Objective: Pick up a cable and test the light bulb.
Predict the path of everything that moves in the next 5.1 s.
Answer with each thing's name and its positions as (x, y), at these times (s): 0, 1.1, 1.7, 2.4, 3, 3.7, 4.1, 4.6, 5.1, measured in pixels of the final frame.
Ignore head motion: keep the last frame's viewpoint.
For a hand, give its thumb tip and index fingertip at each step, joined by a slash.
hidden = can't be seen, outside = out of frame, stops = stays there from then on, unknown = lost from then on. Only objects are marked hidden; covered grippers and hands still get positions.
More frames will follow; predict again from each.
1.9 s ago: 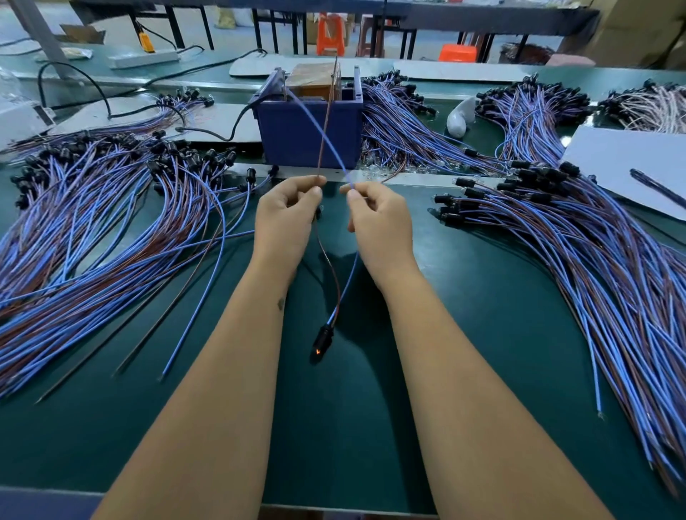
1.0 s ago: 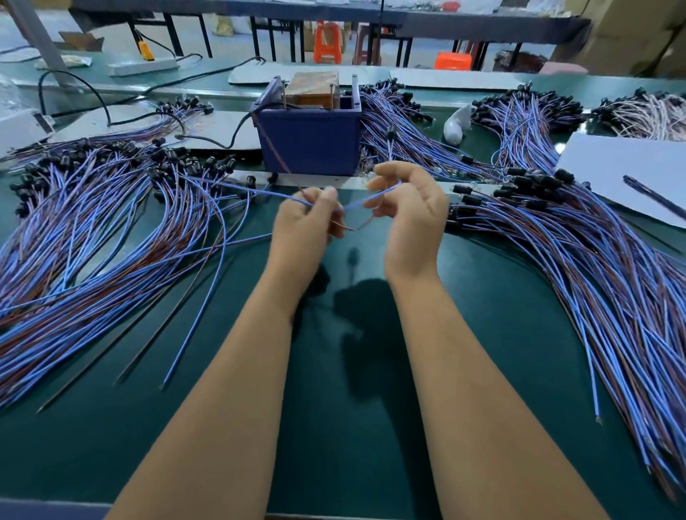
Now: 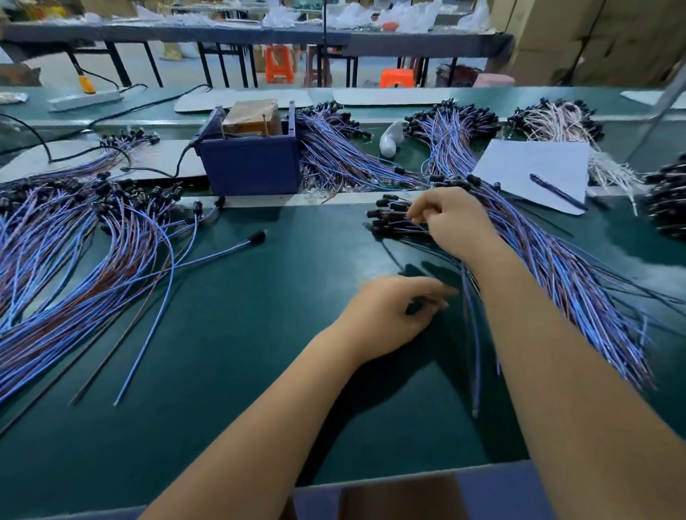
blue and brown bulb cable: (155, 274) (172, 270) (303, 225) (271, 237) (275, 261) (272, 252) (271, 251) (267, 255) (265, 254)
left hand: (421, 306)/(450, 290) (254, 237)/(256, 227) (314, 238)/(311, 278) (263, 223)/(282, 220) (240, 224)/(261, 223) (231, 226)/(244, 218) (234, 228)/(247, 219) (230, 234)/(242, 222) (223, 235)/(234, 220)
right hand: (435, 210)/(409, 217) (279, 236)/(272, 230) (306, 219)/(295, 212) (265, 231)/(255, 240) (300, 220)/(285, 218) (302, 214)/(288, 201) (305, 208)/(294, 196) (294, 214)/(282, 205) (295, 214)/(282, 205)

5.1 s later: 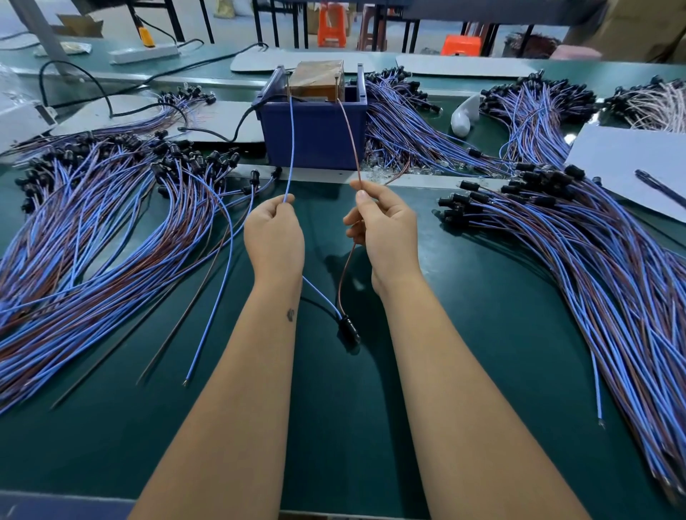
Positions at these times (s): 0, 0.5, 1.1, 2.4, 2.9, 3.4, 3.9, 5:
blue and brown bulb cable: (326, 238) (325, 238) (325, 239) (319, 235) (317, 234) (318, 232) (323, 235) (368, 227)
left hand: (281, 211)/(295, 196) (280, 210)/(290, 195) (283, 209)/(292, 193) (272, 193)/(287, 213) (263, 181)/(276, 186) (283, 178)/(298, 192) (317, 186)/(325, 187) (352, 218)/(364, 219)
right hand: (363, 196)/(350, 184) (362, 197)/(349, 185) (358, 195)/(346, 182) (355, 201)/(345, 189) (355, 202)/(344, 191) (353, 201)/(340, 190) (340, 208)/(329, 207) (411, 201)/(394, 192)

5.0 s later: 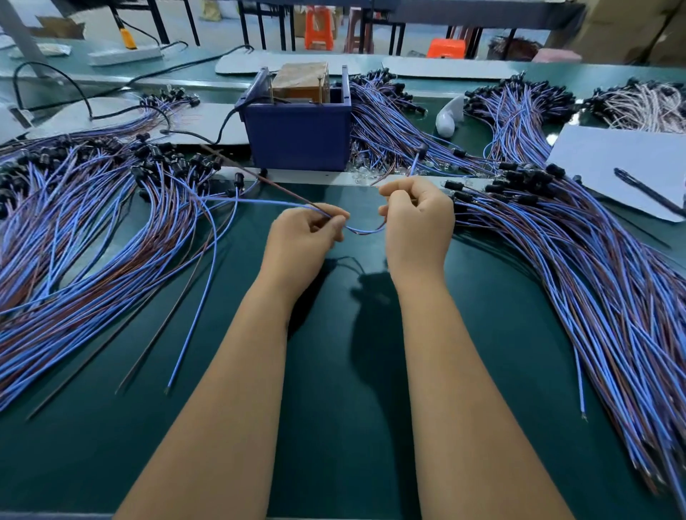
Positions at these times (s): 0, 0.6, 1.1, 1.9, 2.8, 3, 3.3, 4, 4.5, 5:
blue and brown bulb cable: (354, 228) (515, 294) (576, 277) hidden hidden hidden hidden hidden hidden hidden
blue and brown bulb cable: (204, 254) (204, 254) (204, 254) (200, 261) (323, 222) (349, 220) (353, 234) (323, 235) (319, 227) (316, 234)
left hand: (338, 219)/(349, 220) (434, 287)/(451, 272) (438, 264)/(447, 275) (252, 230)/(237, 205) (299, 181)/(324, 195) (353, 216)/(363, 250) (313, 203)/(330, 217) (317, 204)/(331, 203) (297, 193)/(311, 194) (290, 192)/(303, 192)
right hand: (396, 201)/(378, 192) (488, 216)/(463, 228) (530, 222)/(507, 224) (341, 226)/(325, 225) (341, 203)/(315, 207) (353, 202)/(334, 201) (347, 206)/(348, 188) (318, 223)/(311, 219) (325, 212)/(318, 205) (328, 210)/(318, 207)

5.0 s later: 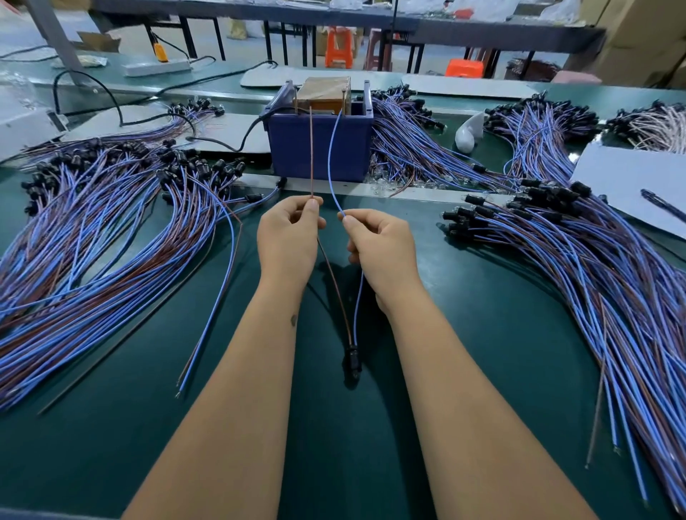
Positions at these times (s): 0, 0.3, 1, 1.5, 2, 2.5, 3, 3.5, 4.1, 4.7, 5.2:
blue and brown bulb cable: (334, 241) (333, 244) (330, 234) (330, 236) (333, 237) (341, 243) (331, 191) (393, 264) (597, 314) hidden hidden
blue and brown bulb cable: (233, 258) (233, 258) (233, 258) (233, 258) (233, 258) (233, 258) (233, 258) (233, 258) (233, 258) (233, 258) (215, 285)
left hand: (309, 199)/(322, 200) (306, 200)/(318, 200) (299, 200)/(311, 198) (299, 199)/(311, 196) (303, 201)/(317, 199) (338, 203)/(346, 210) (272, 172)/(292, 178) (386, 253)/(390, 267) (459, 302)/(484, 305) (278, 241)/(280, 219) (256, 212)/(237, 210)
right hand: (346, 219)/(336, 216) (349, 218)/(339, 215) (352, 217)/(341, 214) (353, 216)/(342, 212) (353, 217)/(343, 215) (336, 221)/(330, 222) (365, 205)/(362, 216) (425, 214)/(410, 204) (555, 224)/(514, 221) (338, 233)/(321, 233) (341, 235)/(325, 238)

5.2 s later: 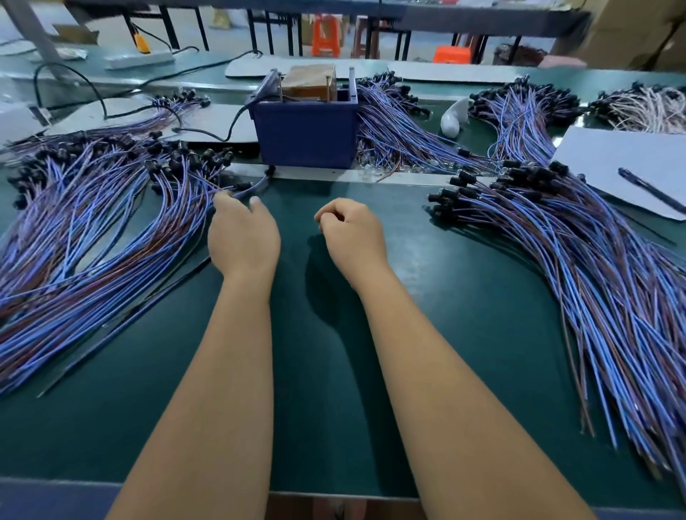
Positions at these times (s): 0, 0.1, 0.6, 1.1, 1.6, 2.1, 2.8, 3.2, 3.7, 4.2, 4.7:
blue and brown bulb cable: (207, 261) (207, 262) (227, 244) (236, 256) (298, 239) (274, 226) (303, 184) (286, 220) (334, 225) (324, 224) (324, 230)
blue and brown bulb cable: hidden (192, 228) (214, 211) (239, 199) (281, 219) (203, 188) hidden hidden hidden hidden hidden
left hand: (245, 198)/(226, 197) (241, 198)/(231, 194) (321, 235)/(329, 232) (294, 223)/(304, 206) (275, 216)/(279, 223) (233, 187)/(171, 152) (315, 181)/(332, 203) (278, 187)/(299, 187) (330, 206)/(346, 205) (292, 189)/(308, 187) (281, 199)/(298, 193)
right hand: (329, 218)/(314, 222) (329, 219)/(314, 223) (338, 218)/(324, 210) (335, 235)/(324, 221) (344, 231)/(339, 230) (342, 224)/(345, 225) (335, 212)/(336, 220) (304, 241)/(309, 252) (340, 203)/(331, 219) (355, 194)/(340, 200) (363, 191)/(356, 173)

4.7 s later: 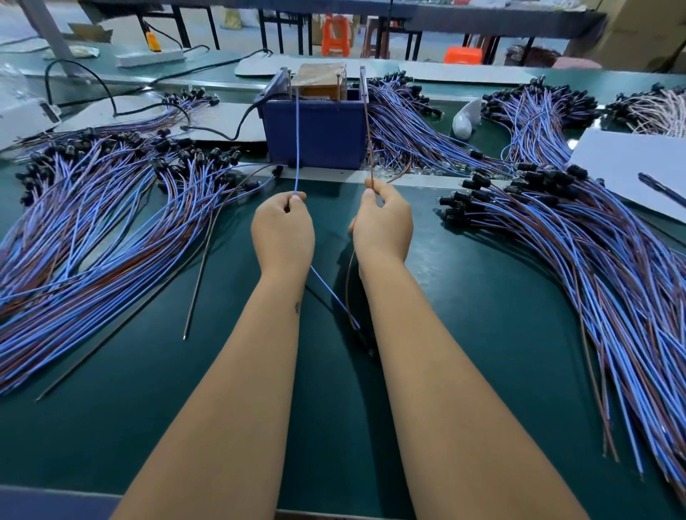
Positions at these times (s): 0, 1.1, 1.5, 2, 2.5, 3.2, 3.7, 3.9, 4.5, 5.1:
blue and brown bulb cable: (332, 234) (322, 228) (323, 227) (322, 227) (322, 226) (321, 224) (330, 213) (327, 217) (337, 181) (501, 251)
left hand: (288, 199)/(305, 194) (274, 193)/(293, 188) (273, 193)/(291, 187) (272, 194)/(290, 188) (272, 193)/(290, 189) (271, 191)/(287, 185) (322, 187)/(336, 181) (324, 187)/(335, 190) (305, 183)/(320, 196) (454, 284)/(478, 254)
right hand: (372, 192)/(365, 174) (364, 191)/(357, 178) (364, 191)/(359, 177) (366, 191)/(359, 178) (367, 191)/(358, 177) (366, 189)/(359, 175) (337, 188)/(328, 196) (327, 197)/(326, 214) (381, 172)/(378, 172) (540, 183)/(509, 175)

